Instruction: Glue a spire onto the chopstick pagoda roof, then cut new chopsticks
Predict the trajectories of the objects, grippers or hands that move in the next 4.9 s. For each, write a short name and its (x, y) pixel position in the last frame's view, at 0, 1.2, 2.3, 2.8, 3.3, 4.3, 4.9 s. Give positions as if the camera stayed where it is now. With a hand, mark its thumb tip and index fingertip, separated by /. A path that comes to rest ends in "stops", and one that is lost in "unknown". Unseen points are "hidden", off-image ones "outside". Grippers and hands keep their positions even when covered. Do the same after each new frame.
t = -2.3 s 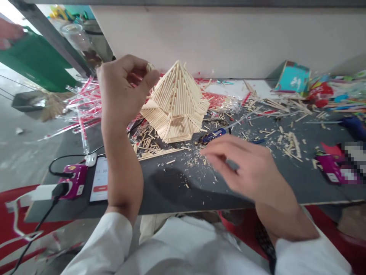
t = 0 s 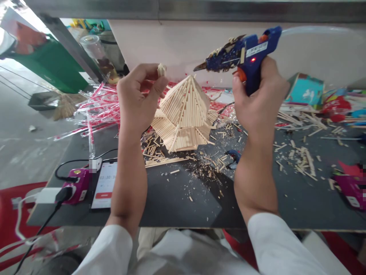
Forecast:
small wooden stick spire: (162, 70) (163, 71) (173, 69) (233, 108) (227, 105) (225, 97) (233, 85)
blue hot glue gun: (247, 57) (243, 57) (240, 126) (247, 138) stops
left hand: (170, 80)/(168, 74) (168, 83)/(169, 71) (177, 78)/(181, 70) (232, 120)/(234, 111) (222, 113)/(219, 112) (211, 108)/(213, 109) (204, 101)/(207, 103)
right hand: (240, 80)/(240, 67) (239, 81)/(240, 62) (243, 124)/(252, 128) (231, 117)/(230, 94) (224, 116)/(230, 99) (220, 106)/(230, 97) (227, 91)/(237, 83)

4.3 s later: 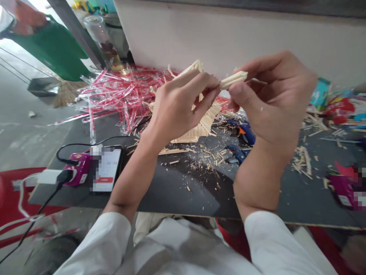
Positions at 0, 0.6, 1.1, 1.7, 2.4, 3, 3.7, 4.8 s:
small wooden stick spire: (233, 79) (243, 67) (220, 27) (213, 25) (205, 32) stops
left hand: (218, 92)/(220, 95) (211, 84)/(214, 88) (194, 68)/(190, 62) (198, 71)/(197, 32) (201, 76)/(198, 31) (200, 79)/(199, 34) (201, 77)/(200, 37) (197, 77)/(198, 62)
right hand: (230, 83)/(238, 79) (237, 71)/(246, 66) (231, 27)/(226, 14) (221, 34)/(222, 3) (208, 41)/(210, 12) (212, 38)/(209, 12) (207, 40)/(208, 12) (208, 40)/(207, 12)

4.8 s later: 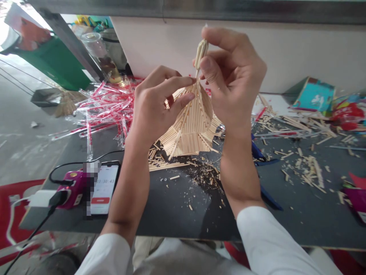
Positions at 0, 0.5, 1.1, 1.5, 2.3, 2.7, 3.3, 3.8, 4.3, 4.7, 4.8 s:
left hand: (194, 100)/(195, 81) (201, 106)/(199, 44) (205, 101)/(212, 6) (203, 102)/(201, 14) (212, 106)/(203, 13) (173, 61)/(161, 57) (157, 72)/(163, 69) (165, 74)/(155, 75) (189, 91)/(182, 42) (202, 110)/outside (209, 104)/(202, 11)
right hand: (205, 63)/(202, 36) (207, 59)/(210, 28) (202, 65)/(212, 36) (204, 76)/(203, 59) (203, 71)/(207, 45) (204, 65)/(203, 51) (210, 67)/(205, 51) (208, 67)/(203, 52) (206, 65)/(205, 54) (202, 64)/(206, 55) (203, 64)/(206, 57)

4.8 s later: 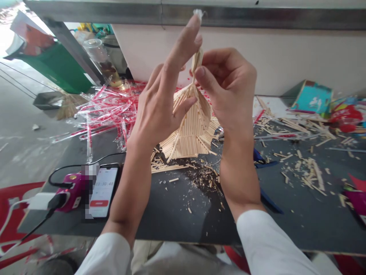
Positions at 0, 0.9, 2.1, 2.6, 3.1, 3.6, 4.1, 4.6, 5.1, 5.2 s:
small wooden stick spire: (197, 61) (196, 63) (193, 65) (203, 71) (199, 85) (204, 80) (205, 54) (194, 55) stops
left hand: (203, 108)/(195, 22) (202, 115)/(201, 39) (202, 116)/(197, 24) (202, 119)/(196, 25) (197, 115)/(192, 40) (195, 102)/(197, 74) (195, 102)/(198, 77) (178, 71)/(185, 49) (188, 76)/(196, 40) (184, 74)/(198, 38)
right hand: (197, 71)/(201, 63) (197, 69)/(199, 66) (204, 66)/(203, 81) (222, 53)/(218, 81) (209, 70)/(208, 72) (202, 86)/(202, 80) (212, 56)/(215, 44) (198, 60)/(201, 47) (193, 65)/(199, 47) (195, 63)/(201, 48)

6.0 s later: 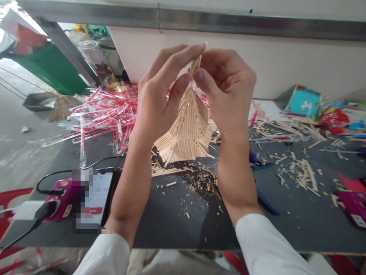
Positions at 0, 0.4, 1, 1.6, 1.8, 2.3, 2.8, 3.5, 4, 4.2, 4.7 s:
blue hot glue gun: (253, 157) (253, 157) (253, 157) (246, 152) (245, 151) (317, 121) (292, 50) (243, 67) (242, 68) (240, 68) (245, 66)
left hand: (194, 75)/(207, 48) (194, 77)/(200, 49) (191, 81)/(197, 51) (197, 80)/(198, 52) (197, 81)/(198, 50) (195, 78)/(196, 51) (192, 75)/(198, 48) (194, 77)/(196, 50) (194, 77)/(200, 50) stops
right hand: (194, 74)/(199, 58) (243, 76)/(245, 63) (251, 186)/(256, 177) (242, 157)/(253, 154) (245, 156)/(249, 154) (270, 131)/(288, 128) (269, 77)/(264, 78) (235, 90)/(240, 75) (235, 90)/(238, 79) (235, 91)/(237, 79) (238, 88)/(242, 79)

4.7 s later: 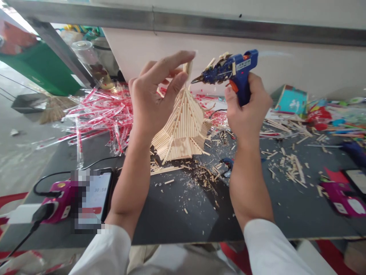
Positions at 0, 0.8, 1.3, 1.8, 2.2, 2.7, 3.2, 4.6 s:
blue hot glue gun: (234, 69) (214, 66) (208, 61) (207, 62) (211, 64) (238, 65) (242, 66) (242, 92)
left hand: (187, 80)/(191, 56) (190, 76)/(196, 56) (189, 75)/(187, 53) (190, 77)/(189, 55) (190, 76)/(190, 54) (189, 75)/(192, 56) (192, 75)/(191, 56) (193, 74)/(194, 55)
right hand: (229, 88)/(233, 80) (213, 82)/(216, 77) (206, 79)/(209, 75) (204, 80)/(210, 77) (208, 81)/(215, 78) (227, 86)/(235, 79) (231, 91)/(239, 77) (235, 104)/(233, 95)

